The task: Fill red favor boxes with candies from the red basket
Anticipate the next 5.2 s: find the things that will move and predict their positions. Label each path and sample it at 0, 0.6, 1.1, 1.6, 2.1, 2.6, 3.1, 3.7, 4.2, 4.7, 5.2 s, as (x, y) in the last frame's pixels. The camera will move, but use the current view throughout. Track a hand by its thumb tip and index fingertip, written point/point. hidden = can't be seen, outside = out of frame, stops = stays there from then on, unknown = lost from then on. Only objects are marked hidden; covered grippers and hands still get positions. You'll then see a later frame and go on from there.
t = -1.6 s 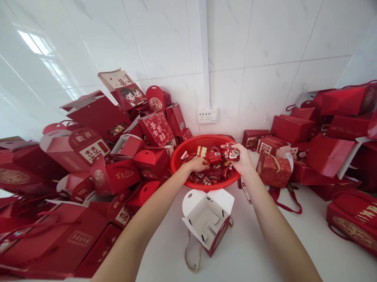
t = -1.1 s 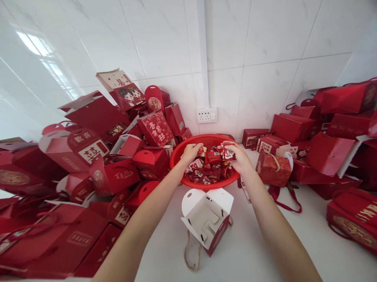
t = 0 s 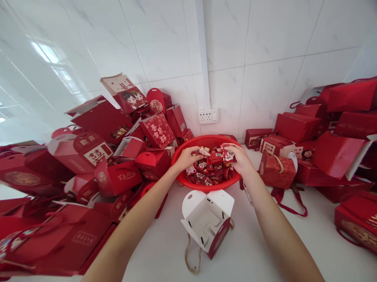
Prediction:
white candy packet with red hearts: (204, 152) (202, 157) (199, 152) (198, 157) (201, 158) (209, 161) (202, 175) (200, 181) (201, 222) (201, 222) hidden
small red candy with gold label: hidden hidden hidden hidden hidden (196, 203) (210, 227) stops
red candy packet with white label: (229, 155) (216, 160) (216, 158) (217, 160) (219, 162) (230, 164) (221, 173) (220, 173) (215, 178) (208, 193) (198, 225)
pink-red dotted candy packet: hidden hidden hidden hidden hidden hidden hidden hidden (213, 162) (213, 166) (214, 174)
left hand: (204, 156)/(204, 154) (197, 164)/(203, 152) (202, 161)/(203, 166) (201, 164)/(198, 175) (202, 166)/(202, 176) (205, 210)/(220, 196) (200, 174)/(205, 166) (199, 173)/(203, 172) (207, 194)/(212, 189) (210, 200)/(197, 208) (201, 202)/(202, 205)
right hand: (223, 147)/(223, 144) (203, 156)/(209, 149) (204, 153)/(212, 146) (203, 154)/(211, 148) (206, 154)/(213, 148) (215, 156)/(222, 147) (207, 170)/(211, 162) (205, 164)/(213, 161) (201, 171)/(208, 167) (202, 176)/(208, 167) (204, 168)/(205, 171)

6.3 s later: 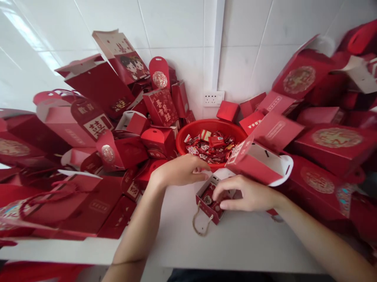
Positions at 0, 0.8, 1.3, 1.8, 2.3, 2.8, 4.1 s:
red favor box with tan rope handles: (213, 200) (213, 200) (213, 200) (213, 200) (213, 200) (213, 200) (206, 203)
red favor box with double-happiness label and red cord: (259, 163) (272, 159) (274, 164) (274, 168) (274, 171) (274, 171) (251, 188)
left hand: (209, 176)/(213, 176) (254, 172)/(253, 147) (260, 178)/(257, 148) (265, 187)/(255, 138) (260, 196)/(271, 144) (220, 182)/(226, 176) (190, 185)/(193, 181)
right hand: (219, 207)/(214, 205) (253, 218)/(230, 203) (313, 281)/(280, 239) (280, 222)/(264, 200) (289, 235)/(270, 212) (269, 221)/(254, 201) (255, 208)/(254, 185)

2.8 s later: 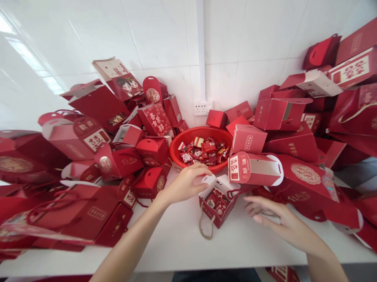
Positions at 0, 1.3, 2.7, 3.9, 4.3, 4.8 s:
red favor box with tan rope handles: (218, 203) (196, 203) (196, 206) (191, 208) (191, 209) (191, 202)
red favor box with double-happiness label and red cord: (256, 169) (235, 187) (236, 195) stops
left hand: (208, 183)/(214, 177) (181, 188)/(184, 184) (192, 201)/(187, 173) (188, 200)/(183, 183) (184, 197)/(177, 177) (194, 184)/(188, 160)
right hand: (252, 214)/(241, 199) (241, 205)/(241, 184) (208, 207)/(207, 203) (206, 201)/(202, 194) (200, 194)/(197, 184) (185, 193)/(181, 171)

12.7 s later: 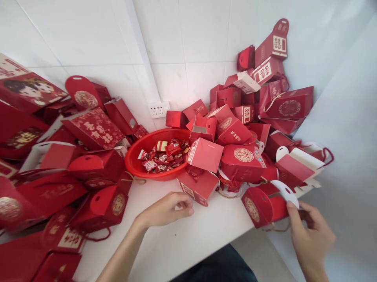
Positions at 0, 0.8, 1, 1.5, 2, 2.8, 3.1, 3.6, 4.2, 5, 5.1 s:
red favor box with double-happiness label and red cord: (206, 155) (206, 155) (206, 155) (205, 159) (190, 175) (176, 207) (165, 211) stops
red favor box with double-happiness label and red cord: (198, 184) (204, 177) (200, 178) (189, 176) stops
red round-flap box with gold emblem: (268, 204) (266, 186) (265, 187) (263, 195) stops
small red box with gold lettering: (203, 128) (203, 128) (203, 128) (203, 128) (203, 128) (203, 128) (193, 160) (192, 155) (283, 132) (267, 140) (267, 140)
left hand: (195, 210)/(190, 213) (207, 192)/(208, 192) (205, 190)/(202, 193) (192, 143)/(187, 151) (179, 162)/(179, 152) (161, 232)/(156, 184) (154, 236)/(151, 185) (162, 203)/(168, 201) (159, 200)/(158, 207) (158, 214)/(164, 192) (158, 224)/(163, 190)
right hand: (289, 200)/(291, 201) (284, 176)/(286, 179) (284, 176)/(286, 178) (274, 192)/(281, 191) (229, 182)/(229, 173) (201, 198)/(195, 195) (192, 188)/(191, 180) (204, 171)/(205, 177) (278, 140)/(282, 143) (177, 215)/(169, 215) (170, 212)/(163, 210)

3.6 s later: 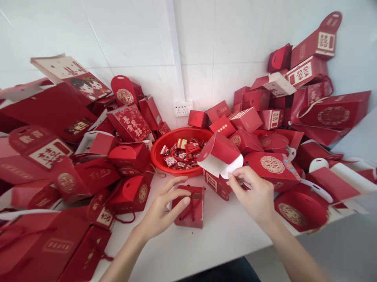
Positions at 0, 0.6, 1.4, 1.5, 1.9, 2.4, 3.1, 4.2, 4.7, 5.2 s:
red favor box with double-happiness label and red cord: (189, 207) (189, 206) (189, 209) (187, 208) (185, 213) (186, 198) (180, 202) (183, 199) stops
small red box with gold lettering: (220, 156) (326, 142) (302, 148) stops
shiny red and gold candy packet: hidden hidden hidden hidden hidden hidden hidden hidden (203, 155) (199, 173)
left hand: (186, 198)/(191, 197) (183, 195)/(181, 201) (182, 208)/(187, 188) (182, 217)/(187, 186) (178, 235)/(173, 183) (169, 202)/(170, 179) (170, 202)/(169, 182) (194, 152)/(195, 146) (200, 154)/(203, 151) (194, 145)/(197, 145)
right hand: (231, 173)/(232, 180) (318, 150)/(324, 155) (203, 213)/(195, 211) (195, 209)/(188, 206) (190, 218)/(187, 189) (198, 200)/(195, 188) (192, 199)/(188, 187) (196, 170)/(194, 175) (205, 158)/(206, 154) (199, 171)/(198, 167)

